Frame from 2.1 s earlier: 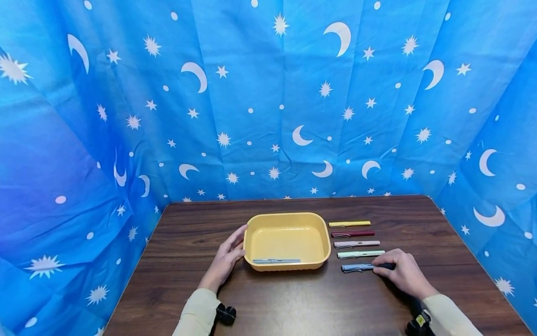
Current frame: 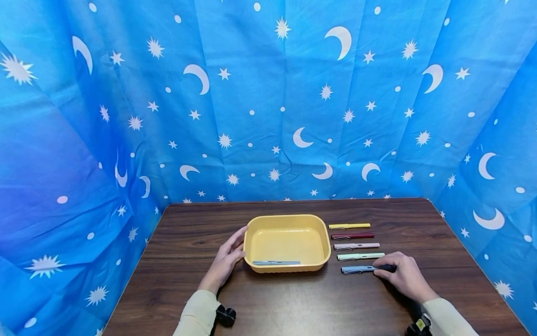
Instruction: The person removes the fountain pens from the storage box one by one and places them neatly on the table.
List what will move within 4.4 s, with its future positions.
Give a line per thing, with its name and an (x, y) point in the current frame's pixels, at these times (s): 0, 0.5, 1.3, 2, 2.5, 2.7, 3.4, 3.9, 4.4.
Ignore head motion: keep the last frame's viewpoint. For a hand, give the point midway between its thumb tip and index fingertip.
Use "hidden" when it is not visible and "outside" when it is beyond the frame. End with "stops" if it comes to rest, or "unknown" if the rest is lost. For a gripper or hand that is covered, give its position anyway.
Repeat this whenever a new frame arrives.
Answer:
right hand: (360, 265) (363, 252) (328, 224) (287, 220) (275, 232) (272, 234) (271, 258) stops

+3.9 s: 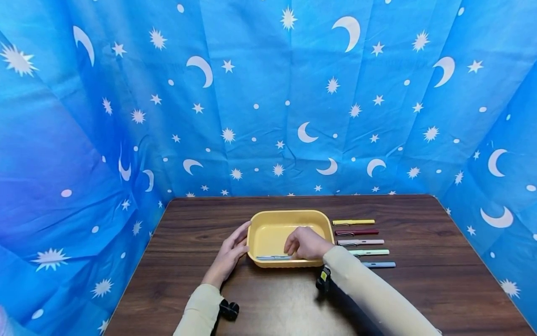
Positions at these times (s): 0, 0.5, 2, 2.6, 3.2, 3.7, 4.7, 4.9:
light gray-blue fountain pen: (279, 258) (280, 258) (284, 243) (291, 238) (307, 231) (329, 233) (363, 252) (368, 260)
right hand: (277, 254) (276, 253) (280, 240) (286, 236) (304, 230) (325, 232) (360, 251) (365, 258)

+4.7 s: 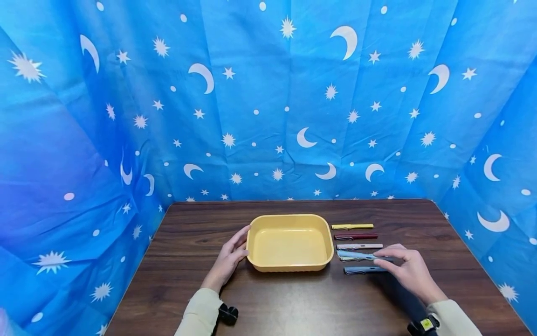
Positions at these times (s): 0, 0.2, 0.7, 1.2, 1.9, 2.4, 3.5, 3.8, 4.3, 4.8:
light gray-blue fountain pen: (362, 256) (371, 262) (376, 276) (378, 280) (378, 282) (378, 283) (384, 281) stops
right hand: (359, 255) (364, 262) (366, 273) (368, 277) (369, 279) (368, 278) (369, 268) (365, 256) (348, 235) (328, 225)

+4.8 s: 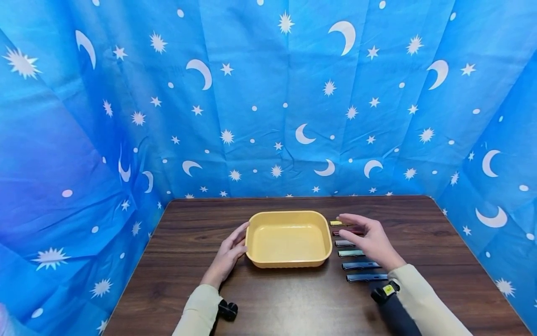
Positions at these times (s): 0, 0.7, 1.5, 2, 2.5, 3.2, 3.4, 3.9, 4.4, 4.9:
yellow fountain pen: hidden hidden hidden hidden hidden (285, 259) (284, 258) (283, 255) (280, 246) (283, 237)
right hand: (326, 222) (295, 222) (273, 240) (275, 253) (281, 253) (279, 253) (279, 252) (277, 248) (278, 242) (280, 234)

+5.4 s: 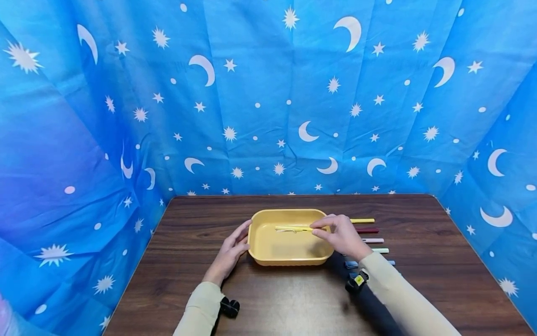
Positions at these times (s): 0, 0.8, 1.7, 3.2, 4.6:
yellow fountain pen: (300, 229) (350, 237) (375, 264) (379, 290) (379, 290)
right hand: (298, 228) (349, 238) (375, 262) (377, 286) (375, 285)

